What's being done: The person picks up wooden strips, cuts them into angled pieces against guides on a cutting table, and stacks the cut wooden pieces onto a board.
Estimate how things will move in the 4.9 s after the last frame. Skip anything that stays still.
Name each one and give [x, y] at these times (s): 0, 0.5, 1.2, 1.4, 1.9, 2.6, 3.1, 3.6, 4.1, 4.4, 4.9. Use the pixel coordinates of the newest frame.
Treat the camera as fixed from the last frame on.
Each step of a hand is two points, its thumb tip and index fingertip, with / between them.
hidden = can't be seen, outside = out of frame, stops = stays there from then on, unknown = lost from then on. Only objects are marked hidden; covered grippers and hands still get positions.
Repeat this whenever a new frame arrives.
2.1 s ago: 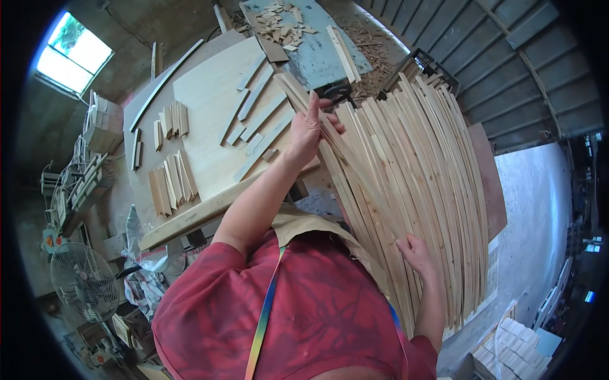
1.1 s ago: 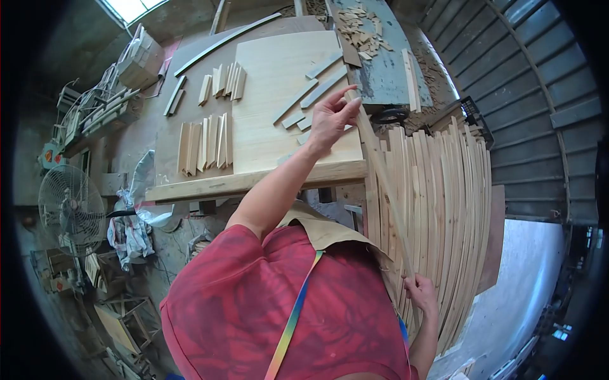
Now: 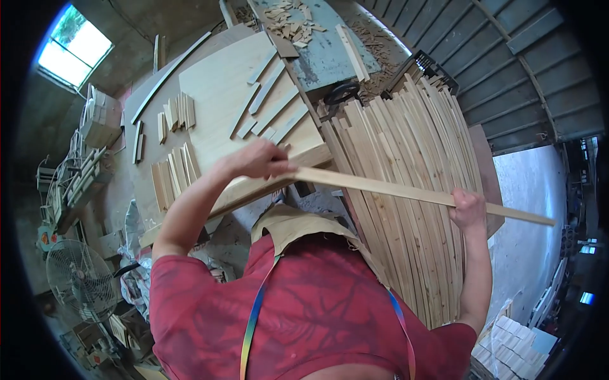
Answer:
long wooden strips held together: [414, 193] [382, 81] [278, 22] [284, 17] [280, 19] [281, 30] [283, 25] [284, 21] [285, 25] [285, 24] [285, 19]
left hand: [292, 167]/[280, 171] [258, 147]/[255, 161] [229, 95]/[233, 100] [233, 96]/[237, 97] [240, 59]/[241, 61] [250, 60]/[250, 60] [262, 62]/[259, 55] [262, 65]/[259, 55] [250, 57]/[251, 57] [252, 62]/[252, 60] [260, 69]/[256, 57]
right hand: [454, 197]/[457, 199] [436, 81]/[450, 58] outside/[303, 1] outside/[302, 3] [296, 2]/[297, 5] [299, 11]/[299, 13] stops

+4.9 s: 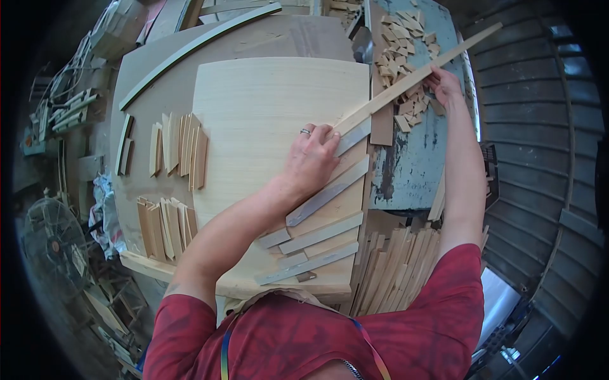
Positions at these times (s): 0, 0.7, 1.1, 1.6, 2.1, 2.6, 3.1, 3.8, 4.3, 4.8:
long wooden strips held together: [414, 79] [406, 76] [410, 59] [456, 90] [435, 123] [431, 178] [413, 144] [424, 153] stops
short angled wooden pieces: hidden hidden hidden [353, 59] [356, 92] [349, 113] [318, 168] [346, 257] [350, 238] [341, 238]
sliding cutting table with angled guides: [243, 161] [244, 138] [243, 118] [254, 104] [247, 132] [241, 151] [234, 187] stops
left hand: [333, 158]/[336, 133] [336, 143]/[341, 116] [337, 115]/[340, 89] [337, 95]/[341, 70] [337, 129]/[341, 104] [339, 121]/[330, 114] [307, 182]/[316, 170] [328, 258]/[339, 255] [332, 272]/[341, 251] [326, 264]/[332, 243]
right hand: [430, 64]/[427, 65] [430, 55]/[426, 56] [427, 39]/[424, 39] [460, 74]/[457, 73] [441, 160]/[442, 155] [424, 251]/[428, 240] [400, 225]/[404, 217] [379, 249]/[376, 234] [373, 229]/[374, 217] [355, 237]/[359, 226]

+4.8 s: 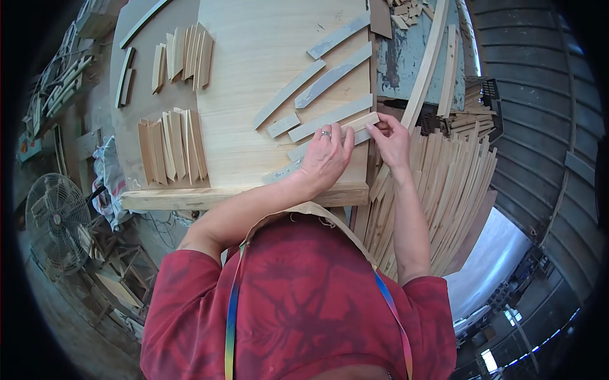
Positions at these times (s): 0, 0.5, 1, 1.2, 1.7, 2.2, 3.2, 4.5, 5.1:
long wooden strips held together: [426, 68] [426, 68] [426, 68] [426, 68] [426, 68] [426, 68] [426, 68] [405, 95] [441, 82]
short angled wooden pieces: [354, 125] [356, 124] [359, 120] [363, 119] [360, 111] [357, 98] [358, 114] hidden hidden
sliding cutting table with angled guides: [243, 81] [243, 81] [243, 81] [242, 69] [240, 72] [235, 63] [231, 59] [241, 65] [241, 65]
left hand: [340, 153]/[345, 128] [344, 149]/[349, 126] [343, 146]/[351, 127] [346, 145]/[353, 126] [344, 134]/[350, 117] [347, 117]/[348, 104] [348, 122]/[345, 108] [254, 87]/[250, 78] [377, 158]/[376, 159]
right hand: [368, 125]/[371, 116] [373, 124]/[373, 119] [375, 127]/[380, 115] [378, 141]/[381, 131] [322, 184]/[327, 183] [326, 169]/[330, 168] [369, 113]/[375, 107] [406, 113]/[418, 120] [454, 109]/[448, 106]

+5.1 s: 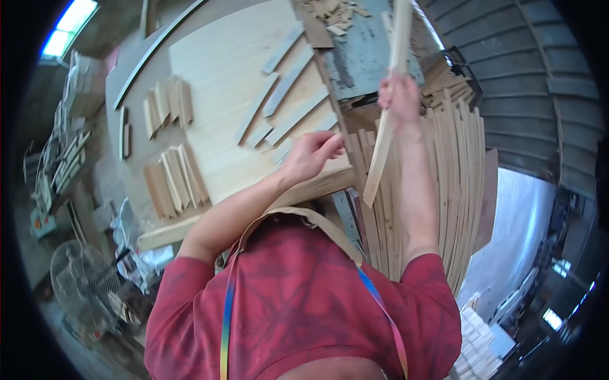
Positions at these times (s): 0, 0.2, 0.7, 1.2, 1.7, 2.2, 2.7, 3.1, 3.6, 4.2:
long wooden strips held together: [398, 66] [395, 56] [406, 29] [417, 34] [375, 64] [381, 66] [380, 69] [375, 62] [373, 59] [372, 45]
left hand: [339, 138]/[342, 142] [345, 114]/[368, 133] [331, 123]/[331, 125] [305, 94]/[295, 81] [290, 115]/[287, 106] [292, 116]/[289, 110] [292, 117]/[286, 113] [293, 116]/[291, 111] stops
right hand: [391, 71]/[387, 72] [400, 29]/[388, 33] outside/[350, 0] [397, 0]/[385, 12] [363, 29]/[357, 42] [370, 39]/[382, 38] [348, 61]/[339, 59] [346, 62]/[340, 61] [352, 48]/[349, 46] [380, 23]/[380, 25]

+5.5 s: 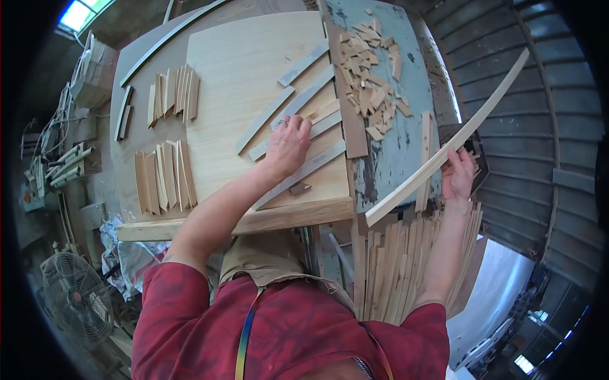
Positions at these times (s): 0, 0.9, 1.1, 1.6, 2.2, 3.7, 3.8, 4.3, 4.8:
long wooden strips held together: [455, 145] [441, 115] [423, 90] [381, 50] [371, 31] [348, 49] [348, 50] [352, 46] [352, 40]
short angled wooden pieces: [319, 114] [269, 106] [179, 154] [185, 167] stops
sliding cutting table with angled guides: [228, 109] [228, 121] [228, 121] [228, 121] [228, 121] [226, 109] [225, 109] [227, 103] [227, 95]
left hand: [305, 141]/[305, 128] [279, 87]/[275, 74] [171, 133]/[166, 114] [327, 100]/[341, 122] [308, 73]/[307, 73] [307, 83]/[307, 69] [305, 83]/[305, 70] [308, 84]/[308, 73] [311, 84]/[309, 70]
right hand: [453, 149]/[450, 144] [439, 123]/[437, 115] [422, 97]/[419, 91] [395, 56]/[387, 44] [378, 36]/[373, 35] [362, 35]/[372, 39] [365, 38]/[374, 43] [372, 33]/[371, 39] [376, 23]/[375, 25]

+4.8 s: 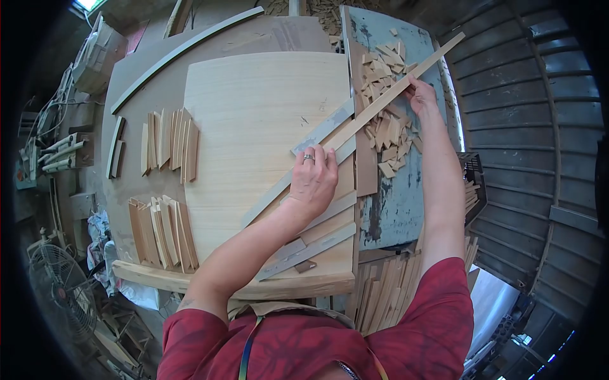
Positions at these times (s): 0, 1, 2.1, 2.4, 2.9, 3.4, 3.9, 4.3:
long wooden strips held together: [381, 104] [426, 192] [433, 217] [438, 219] [447, 210] [471, 240] [437, 221] [419, 175]
angled wooden pieces: hidden [342, 139] [328, 171] [326, 166] [256, 166] [188, 168] [191, 179] [191, 179]
sliding cutting table with angled guides: [228, 160] [240, 163] [227, 202] stops
left hand: [328, 169]/[328, 151] [338, 175]/[336, 155] [366, 177]/[351, 165] [363, 160]/[354, 154] [356, 161]/[353, 152] [190, 134]/[175, 127] [374, 262]/[382, 282] [341, 217]/[336, 221]
right hand: [409, 75]/[406, 76] [406, 290]/[416, 275] [402, 311]/[413, 296] [402, 316]/[413, 301] [406, 315]/[418, 301] [439, 297]/[450, 276] [460, 202]/[460, 180] [413, 174]/[410, 164]

